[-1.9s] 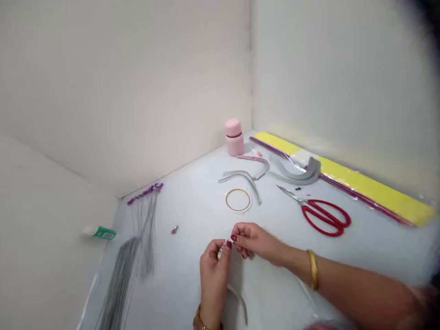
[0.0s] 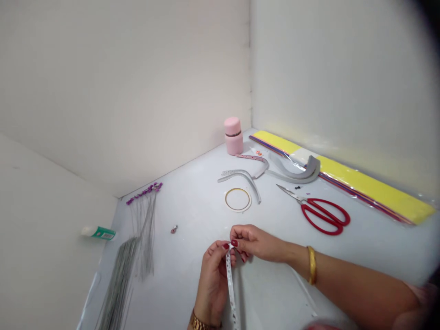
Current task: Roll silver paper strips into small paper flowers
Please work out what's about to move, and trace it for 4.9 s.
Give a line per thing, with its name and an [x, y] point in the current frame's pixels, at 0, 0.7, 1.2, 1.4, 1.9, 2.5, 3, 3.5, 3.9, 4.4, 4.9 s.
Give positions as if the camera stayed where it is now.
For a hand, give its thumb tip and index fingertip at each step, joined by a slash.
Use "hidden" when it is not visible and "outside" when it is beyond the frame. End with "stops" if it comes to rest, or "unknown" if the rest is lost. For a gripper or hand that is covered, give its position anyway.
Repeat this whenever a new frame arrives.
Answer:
silver patterned paper strip: [230, 270] [225, 252] [221, 243] [210, 244] [213, 241] [212, 239] [212, 237] [211, 240] [209, 239] [210, 238] [209, 234]
left hand: [229, 243]/[233, 248] [223, 242]/[225, 237] [228, 241]/[231, 239] [228, 242]/[232, 250] [227, 240]/[232, 249] [224, 240]/[228, 249] [227, 240]/[230, 245] [229, 242]/[232, 251] [227, 241]/[231, 250] [229, 240]/[233, 252] [227, 243]/[222, 239]
right hand: [230, 243]/[235, 247] [230, 240]/[234, 244] [229, 236]/[232, 243] [228, 242]/[233, 246] [229, 236]/[234, 246] [233, 247]/[227, 249] [231, 242]/[232, 243] [229, 240]/[230, 234] [229, 241]/[233, 246] [230, 242]/[233, 248] [230, 238]/[231, 243]

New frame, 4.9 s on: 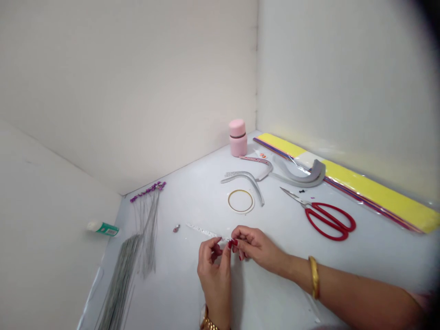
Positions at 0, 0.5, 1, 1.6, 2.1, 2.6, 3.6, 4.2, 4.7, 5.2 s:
silver patterned paper strip: [212, 235] [222, 237] [223, 234] [229, 242] [242, 256] [242, 252] [242, 258] [239, 259] [239, 256] [242, 251]
left hand: [229, 245]/[224, 240] [229, 244]/[231, 243] [228, 243]/[228, 245] [224, 241]/[224, 242] [228, 244]/[229, 243] [227, 243]/[227, 235] [226, 243]/[227, 245] [229, 247]/[234, 245] [229, 245]/[231, 240] [229, 244]/[231, 240]
right hand: [232, 240]/[233, 244] [232, 241]/[232, 245] [232, 241]/[231, 248] [231, 249]/[232, 255] [231, 242]/[233, 248] [233, 238]/[233, 244] [228, 243]/[230, 248] [231, 237]/[231, 249] stops

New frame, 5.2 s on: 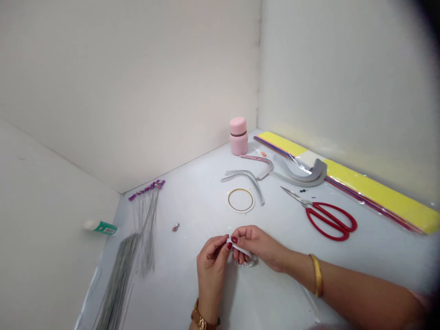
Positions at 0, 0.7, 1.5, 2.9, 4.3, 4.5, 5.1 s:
silver patterned paper strip: [242, 251] [251, 265] [249, 264] [246, 258] [245, 264] [249, 258] [230, 242]

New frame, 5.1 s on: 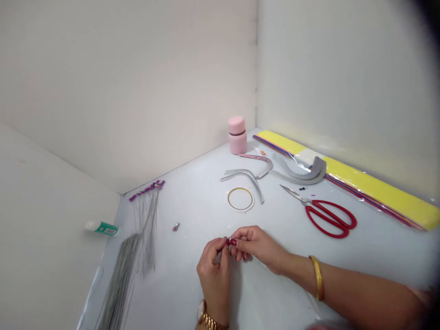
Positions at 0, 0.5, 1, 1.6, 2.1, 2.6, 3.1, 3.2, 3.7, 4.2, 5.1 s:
silver patterned paper strip: [230, 241] [241, 247] [230, 240] [238, 257] [239, 255] [229, 242] [241, 247] [238, 245] [229, 239] [233, 246] [234, 244]

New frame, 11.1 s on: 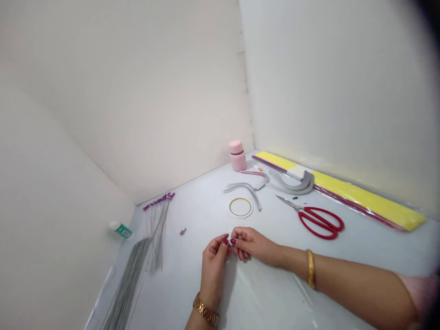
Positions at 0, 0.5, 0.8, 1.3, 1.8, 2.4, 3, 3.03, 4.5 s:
left hand: [229, 240]/[232, 238] [230, 240]/[234, 243] [229, 241]/[234, 242] [233, 245]/[235, 245] [234, 246]/[234, 244] [233, 248]/[234, 246] [237, 249]/[236, 246] stops
right hand: [229, 240]/[234, 246] [235, 245]/[238, 249] [235, 245]/[237, 248] [238, 249]/[238, 251] [237, 245]/[238, 249] [234, 246]/[238, 251] [236, 244]/[238, 246] [236, 244]/[238, 246] [237, 249]/[241, 247]

